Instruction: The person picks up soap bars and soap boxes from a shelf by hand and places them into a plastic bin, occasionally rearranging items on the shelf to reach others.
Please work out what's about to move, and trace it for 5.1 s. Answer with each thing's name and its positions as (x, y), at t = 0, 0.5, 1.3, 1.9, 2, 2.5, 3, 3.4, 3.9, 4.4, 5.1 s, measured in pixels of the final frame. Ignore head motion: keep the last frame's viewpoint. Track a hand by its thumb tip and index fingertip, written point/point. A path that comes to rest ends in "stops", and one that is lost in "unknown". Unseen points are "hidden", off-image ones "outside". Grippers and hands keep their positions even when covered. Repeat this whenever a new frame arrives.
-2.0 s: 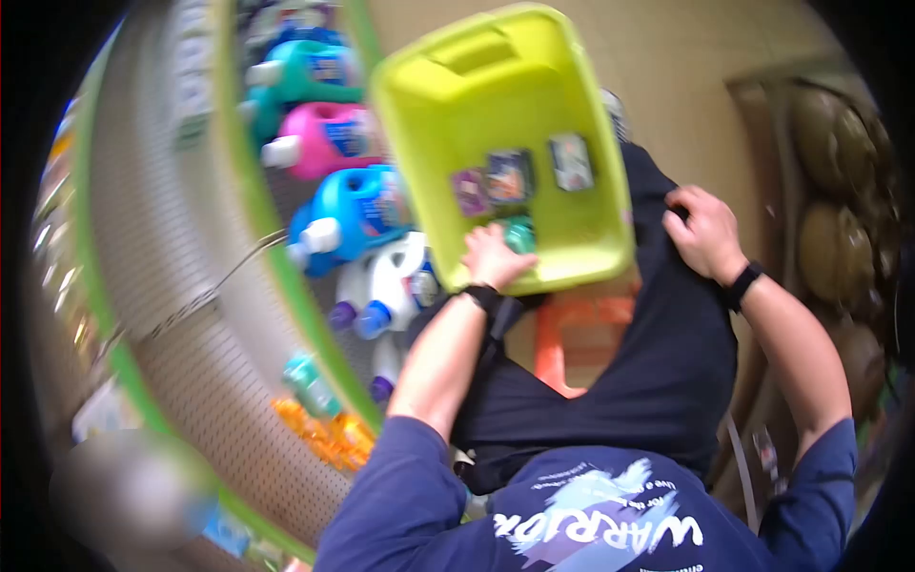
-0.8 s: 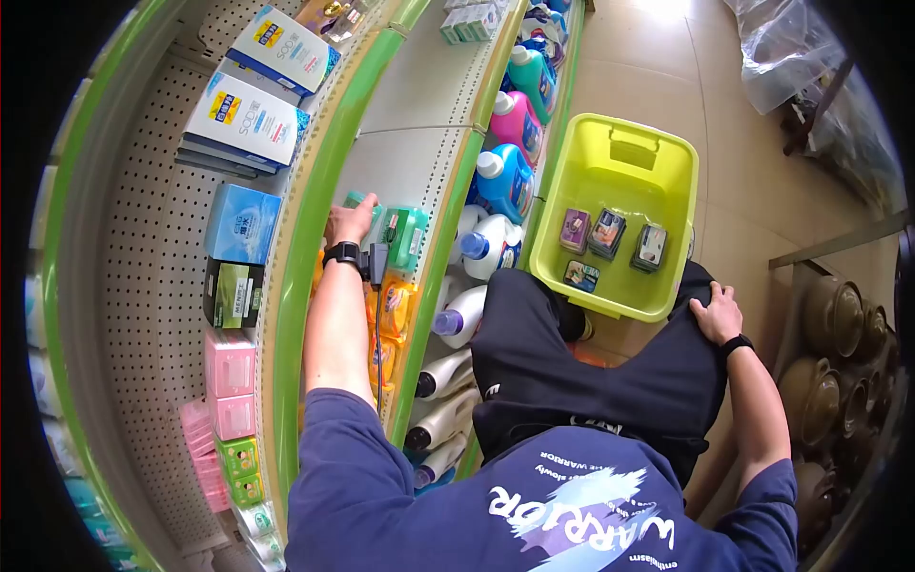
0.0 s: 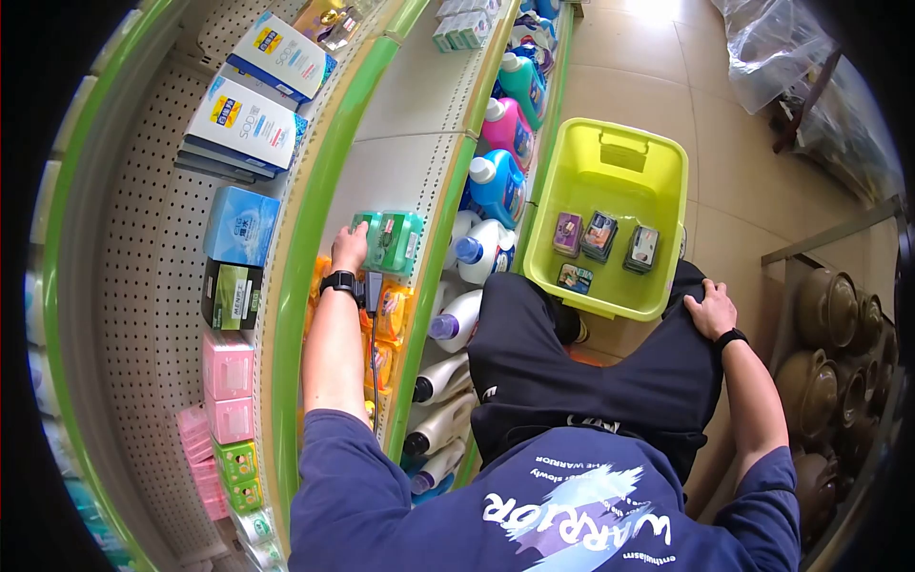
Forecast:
dark blue soap pack: (575, 277) (575, 277) (583, 280) (602, 266) (585, 239) (416, 166) (418, 174) (417, 177) (415, 174) (414, 187) (414, 187)
left hand: (365, 220)/(349, 227) (542, 226)/(544, 206) (590, 293)/(586, 269) (604, 275)/(598, 250) (590, 250)/(580, 217) (428, 149)/(408, 162) (435, 179)/(409, 147) (434, 181)/(408, 157) (426, 176)/(401, 151) (595, 281)/(592, 269) (597, 287)/(567, 279)
right hand: (689, 298)/(708, 281) (696, 293)/(709, 285) (709, 279)/(714, 268) (700, 276)/(705, 273) stops

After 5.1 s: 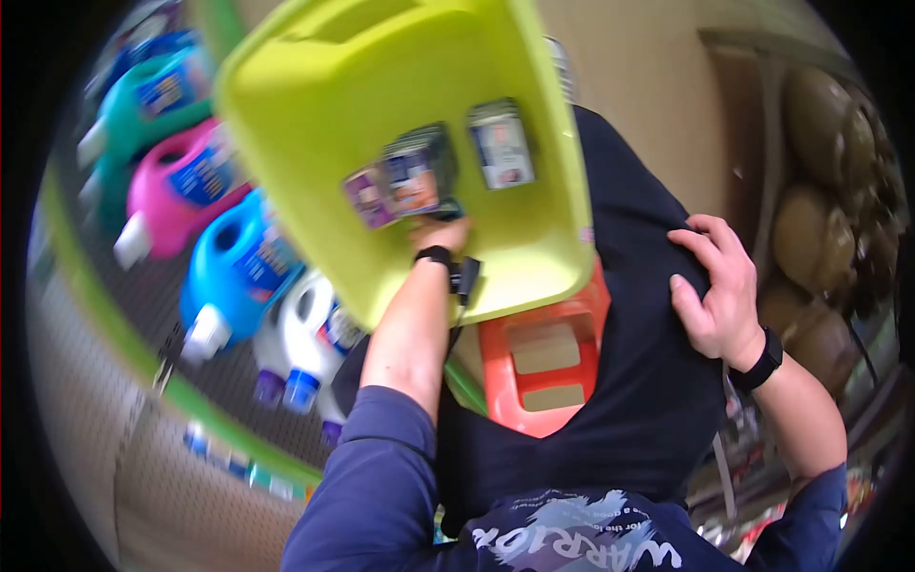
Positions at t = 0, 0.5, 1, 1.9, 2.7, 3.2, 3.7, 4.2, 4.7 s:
dark blue soap pack: (445, 213) (261, 548) (177, 459) (193, 434) stops
purple soap pack: (370, 196) (370, 196) (370, 196) (370, 196) (370, 196) (365, 187) (367, 236) (157, 454) (149, 422)
left hand: (471, 222)/(426, 227) (298, 557)/(227, 521) (165, 456)/(179, 462) (177, 428)/(166, 417) (327, 389)/(295, 372) (385, 217)/(357, 162) (375, 270)/(329, 195) (199, 451)/(104, 465) (180, 450)/(106, 397)
right hand: (681, 285)/(682, 240) (660, 293)/(663, 262) (672, 299)/(673, 269) (666, 292)/(668, 262) (676, 290)/(677, 257) (676, 283)/(681, 248) (666, 291)/(670, 259) stops

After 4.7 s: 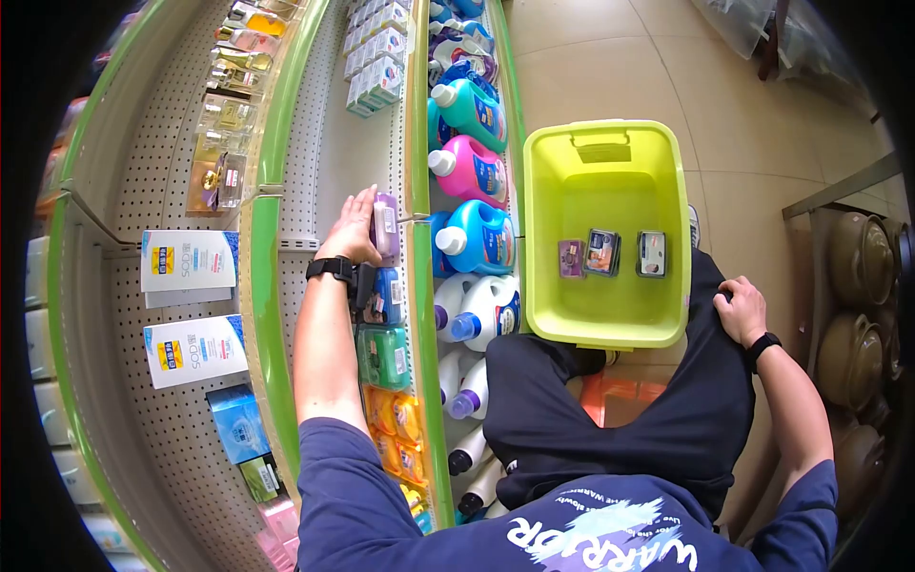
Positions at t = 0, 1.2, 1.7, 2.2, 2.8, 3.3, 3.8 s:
left hand: (374, 262)/(372, 184) (380, 273)/(351, 252) (394, 251)/(350, 240) (392, 251)/(360, 240) (383, 246)/(339, 237) (367, 366)/(352, 357) (534, 451)/(530, 433)

